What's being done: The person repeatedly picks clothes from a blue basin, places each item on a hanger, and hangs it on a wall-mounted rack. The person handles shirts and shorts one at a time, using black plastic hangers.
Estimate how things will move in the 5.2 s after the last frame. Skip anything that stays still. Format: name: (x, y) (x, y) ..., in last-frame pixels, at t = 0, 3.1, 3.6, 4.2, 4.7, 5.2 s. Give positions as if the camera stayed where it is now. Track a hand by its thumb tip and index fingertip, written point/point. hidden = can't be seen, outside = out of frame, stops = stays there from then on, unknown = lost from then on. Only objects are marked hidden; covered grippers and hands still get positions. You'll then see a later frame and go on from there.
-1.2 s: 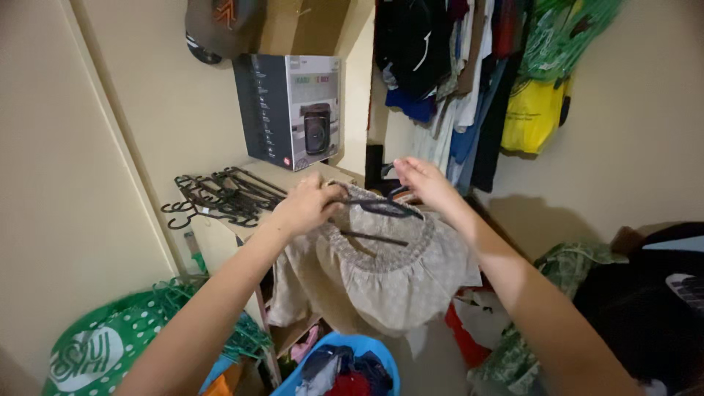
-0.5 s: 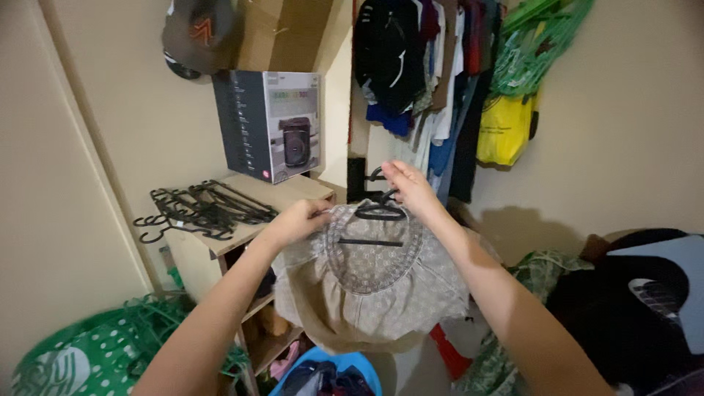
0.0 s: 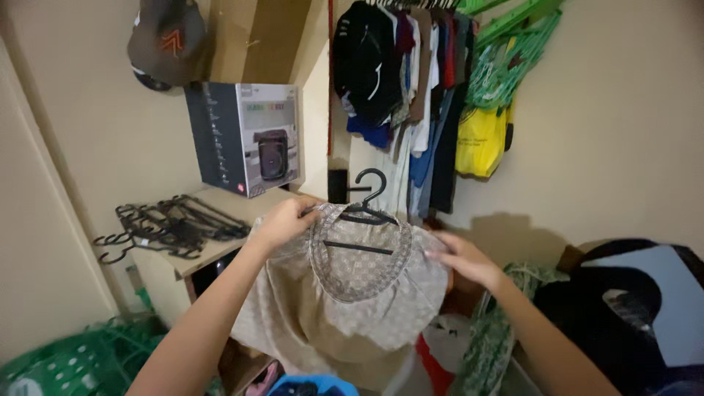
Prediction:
beige patterned blouse: (347, 303) (362, 58) (356, 61) (371, 67) (365, 58) (365, 58)
black plastic hanger: (363, 215) outside (358, 1) (361, 6) stops
right hand: (427, 250)/(427, 232) outside (354, 1)/outside (376, 47)/(376, 40) (354, 67)/(356, 45) (353, 94)/(354, 74)

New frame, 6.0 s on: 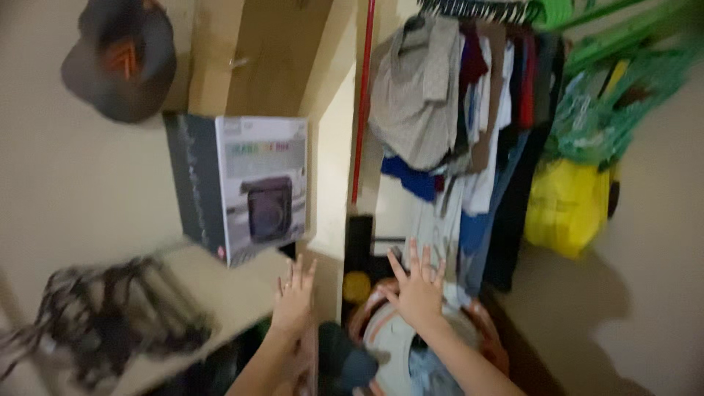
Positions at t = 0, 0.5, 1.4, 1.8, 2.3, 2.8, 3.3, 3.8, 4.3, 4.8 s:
left hand: (316, 298)/(312, 258) outside outside outside outside outside outside outside outside outside
right hand: (380, 288)/(388, 248) outside outside outside outside outside outside outside outside outside

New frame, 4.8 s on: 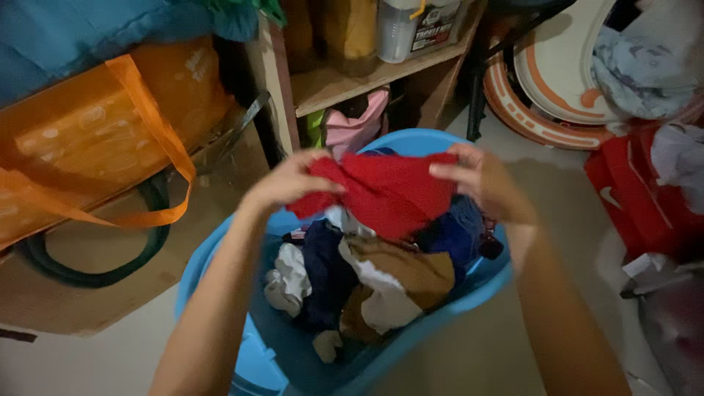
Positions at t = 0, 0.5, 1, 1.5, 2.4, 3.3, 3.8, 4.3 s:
red knit garment: (383, 191) (263, 275) (257, 231) stops
white shorts with patterned waistband: (366, 205) (365, 215) (305, 298) (247, 230) (309, 266) (372, 171) outside hidden
black knit garment: (402, 237) (402, 237) (402, 237) (402, 237) (382, 197) (420, 2) stops
left hand: (337, 190)/(338, 173) (295, 240)/(289, 227) (330, 241)/(333, 236) (222, 181)/(244, 190) (348, 222)/(350, 219) (376, 108)/(389, 101) outside unknown
right hand: (438, 168)/(438, 160) (387, 203)/(417, 189) (306, 307)/(301, 299) (416, 235)/(415, 176) (426, 165)/(404, 118) (387, 101)/(362, 113) outside unknown

